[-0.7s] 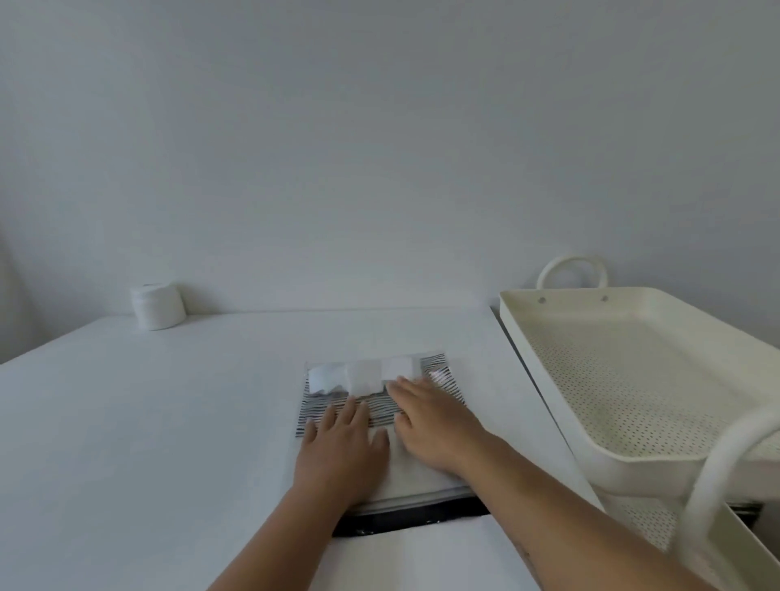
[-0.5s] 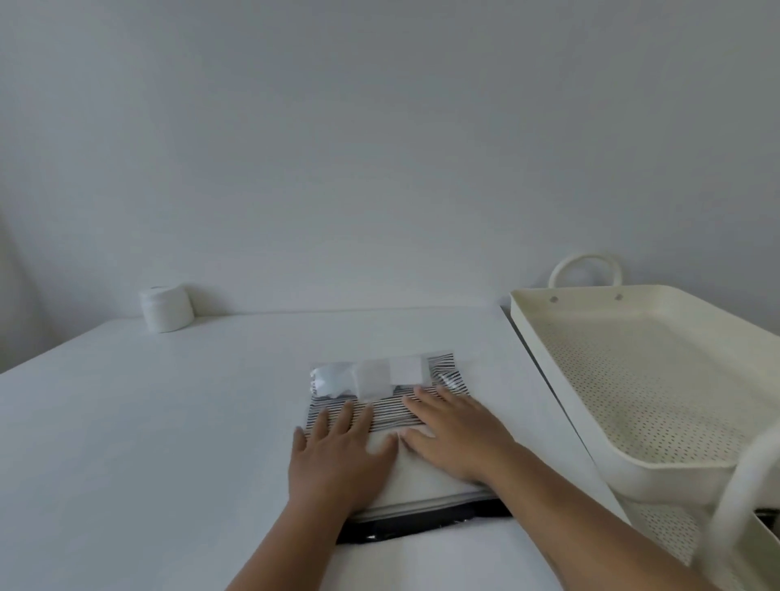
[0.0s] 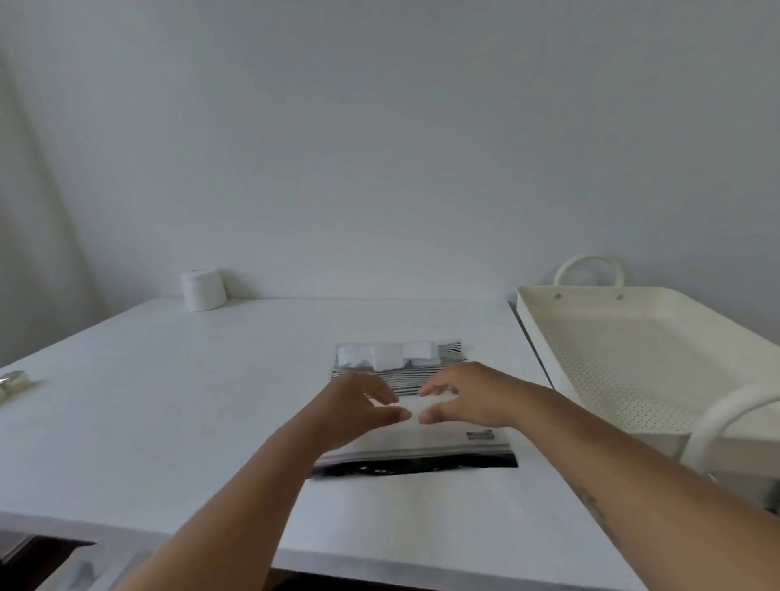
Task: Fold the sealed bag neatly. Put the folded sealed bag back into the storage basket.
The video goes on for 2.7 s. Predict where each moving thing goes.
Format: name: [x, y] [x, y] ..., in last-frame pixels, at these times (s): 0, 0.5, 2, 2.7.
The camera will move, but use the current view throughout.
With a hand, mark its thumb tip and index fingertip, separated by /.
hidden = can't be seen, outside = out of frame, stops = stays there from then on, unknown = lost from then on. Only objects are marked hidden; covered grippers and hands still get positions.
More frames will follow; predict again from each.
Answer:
striped IKEA zip bag: [408, 400] [408, 402] [661, 241] [631, 273]
left hand: [410, 420]/[398, 406] [406, 453]/[413, 423] [606, 162]/[606, 168] [612, 234]/[617, 243]
right hand: [417, 417]/[416, 390] [451, 447]/[444, 447] [716, 141]/[701, 152] [691, 236]/[672, 245]

